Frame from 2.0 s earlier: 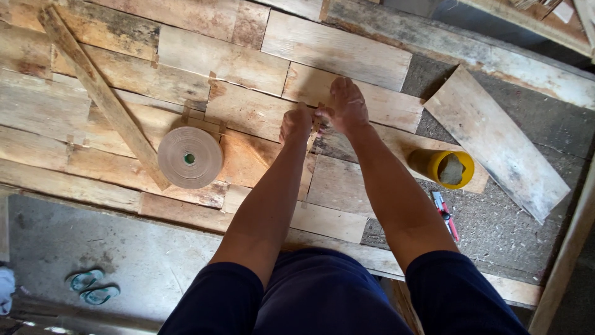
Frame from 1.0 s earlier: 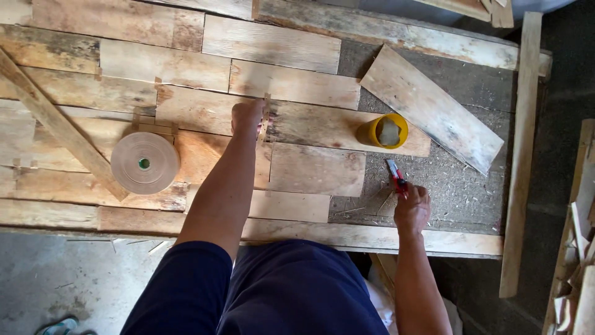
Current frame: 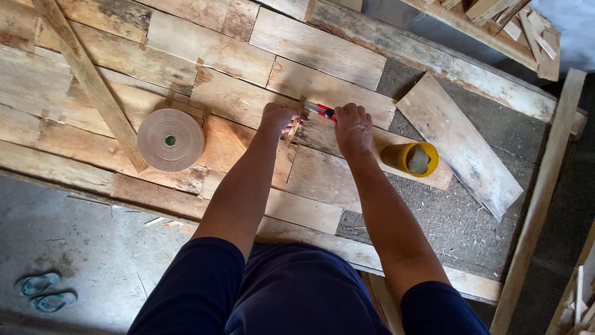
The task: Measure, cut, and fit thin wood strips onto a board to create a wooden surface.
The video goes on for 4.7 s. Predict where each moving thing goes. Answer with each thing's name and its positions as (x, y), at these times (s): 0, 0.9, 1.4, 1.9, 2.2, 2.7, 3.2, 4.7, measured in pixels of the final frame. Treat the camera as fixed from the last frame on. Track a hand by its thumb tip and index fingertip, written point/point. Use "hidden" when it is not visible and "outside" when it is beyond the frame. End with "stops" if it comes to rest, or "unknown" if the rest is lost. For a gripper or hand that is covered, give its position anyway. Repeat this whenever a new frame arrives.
red utility knife: (324, 112) (317, 107) (321, 110) (337, 163) (337, 166) (344, 169) (350, 173) (350, 173)
strip of brown paper tape: (293, 128) (294, 127) (293, 125) (287, 122) (280, 116) (295, 147) (283, 146) (288, 94)
left hand: (299, 113)/(299, 112) (300, 110)/(300, 111) (297, 110)/(297, 108) (279, 97)/(281, 95) (270, 112)/(274, 106) (286, 146)/(294, 145) (266, 136)/(283, 138) (289, 94)/(284, 98)
right hand: (337, 120)/(337, 111) (336, 113)/(331, 105) (341, 118)/(337, 112) (348, 172)/(350, 166) (340, 179)/(345, 166) (300, 142)/(298, 140) (287, 164)/(285, 158) (292, 85)/(294, 85)

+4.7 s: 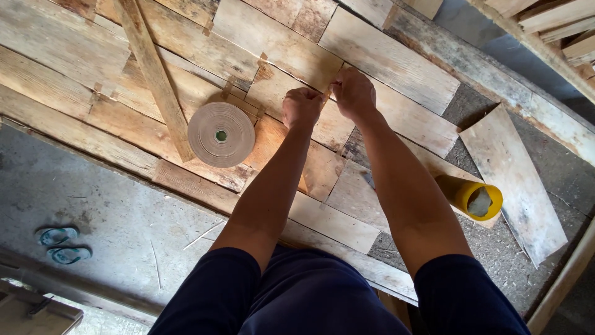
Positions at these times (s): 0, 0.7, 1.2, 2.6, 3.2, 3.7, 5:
red utility knife: (369, 180) hidden hidden (387, 206) (370, 144) (339, 113) (354, 125)
strip of brown paper tape: (325, 97) (323, 98) (324, 99) (315, 107) (313, 107) (313, 107) hidden
left hand: (325, 97)/(319, 100) (328, 90)/(306, 95) (324, 94)/(306, 98) (311, 107)/(295, 100) (315, 104)/(295, 99) (312, 107)/(296, 99) (314, 106)/(300, 98)
right hand: (332, 88)/(333, 87) (325, 89)/(331, 92) (329, 81)/(348, 73) (374, 215)/(386, 201) (367, 148)/(374, 140) (345, 120)/(347, 108) (360, 124)/(360, 118)

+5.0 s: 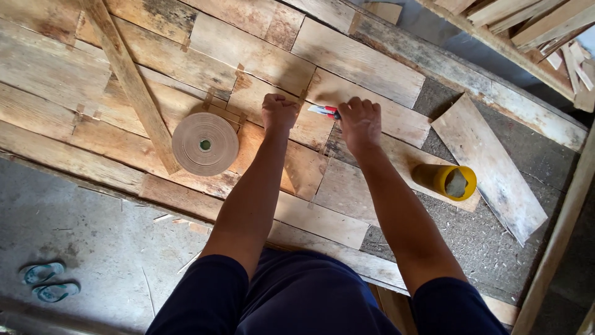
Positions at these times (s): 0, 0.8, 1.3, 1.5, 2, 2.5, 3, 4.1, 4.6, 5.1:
red utility knife: (329, 112) (369, 206) stops
strip of brown paper tape: hidden (311, 129) (319, 136) (316, 137) (330, 104) (331, 96) (332, 97) (332, 93) (327, 101) hidden
left hand: (299, 104)/(285, 98) (289, 101)/(301, 102) (302, 113)/(312, 109) (304, 107)/(311, 104) (328, 109)/(328, 107) (335, 89)/(331, 102) (335, 87)/(328, 106) (322, 88)/(324, 107) (309, 81)/(322, 107) (336, 92)/(333, 104)
right hand: (342, 117)/(342, 111) (345, 165)/(348, 160) (329, 127)/(331, 126) (327, 126)/(330, 126) (339, 98)/(338, 101) (333, 86)/(337, 88) (332, 85)/(336, 87) (338, 82)/(346, 77) (337, 94)/(340, 83) (340, 230)/(355, 207)

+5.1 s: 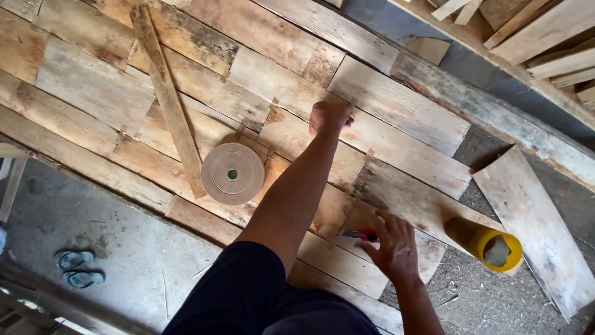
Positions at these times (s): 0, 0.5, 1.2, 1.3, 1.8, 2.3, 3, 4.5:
red utility knife: (364, 235) (362, 232) (360, 108) (359, 108) (357, 108) (368, 122) (325, 215) (325, 215)
left hand: (353, 104)/(350, 115) (344, 102)/(338, 116) (338, 106)/(337, 108) (340, 106)/(339, 109) (342, 106)/(340, 110) (338, 104)/(339, 107) (338, 136)/(339, 144) (327, 209)/(335, 209)
right hand: (359, 239)/(373, 215) (372, 242)/(369, 227) (368, 119)/(370, 104) (367, 119)/(369, 104) (367, 119)/(367, 105) (376, 129)/(376, 121) (335, 211)/(339, 201) (344, 208)/(344, 203)

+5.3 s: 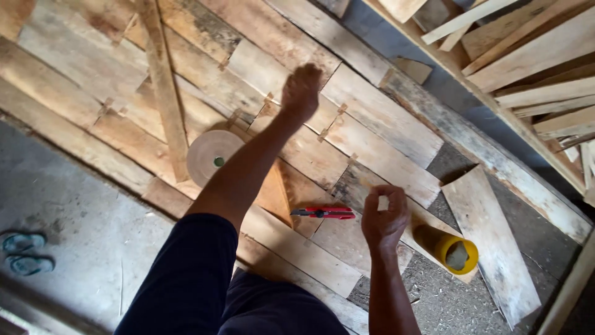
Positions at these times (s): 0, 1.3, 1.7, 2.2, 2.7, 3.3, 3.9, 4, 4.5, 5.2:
strip of brown paper tape: hidden (351, 51) (349, 53) (352, 54) (349, 55) (348, 55) (346, 57) stops
left hand: (313, 86)/(316, 78) (341, 75)/(335, 39) (343, 74)/(336, 39) (342, 76)/(336, 42) (343, 75)/(338, 40) (342, 74)/(336, 39) (341, 75)/(336, 39) (340, 76)/(336, 39) (339, 76)/(333, 44) (340, 77)/(332, 46)
right hand: (375, 190)/(378, 193) (357, 56)/(362, 53) (356, 57)/(355, 55) (361, 56)/(358, 56) (355, 58)/(354, 60) (354, 56)/(356, 56) (345, 61)/(348, 60) (345, 63)/(349, 61) (339, 65)/(354, 54) (337, 63)/(360, 41)

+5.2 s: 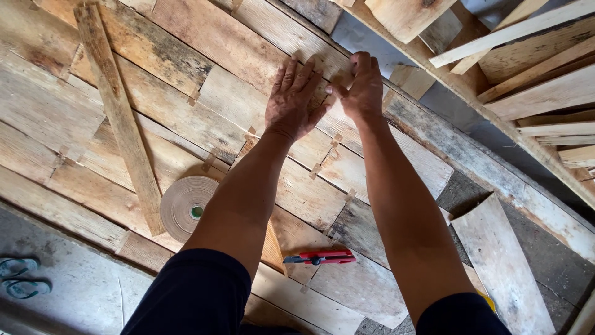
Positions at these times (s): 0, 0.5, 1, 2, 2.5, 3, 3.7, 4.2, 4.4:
yellow cup with a stone inside: (489, 303) (489, 303) (489, 303) (497, 289) (484, 265) (391, 63) (349, 19) (340, 19) (339, 15)
strip of brown paper tape: (331, 95) (339, 80) (339, 80) (339, 80) (339, 80) (339, 80) hidden hidden hidden
left hand: (330, 104)/(317, 67) (329, 104)/(317, 66) (331, 105)/(322, 65) (335, 98)/(322, 57) (337, 91)/(325, 52) (341, 93)/(328, 56) (342, 95)/(330, 50) stops
right hand: (326, 88)/(350, 60) (340, 66)/(358, 64) (333, 92)/(366, 61) (463, 306)/(509, 325) (448, 251)/(493, 255) (362, 79)/(392, 54) (324, 42)/(354, 6) (322, 54)/(345, 14) (329, 56)/(358, 14)

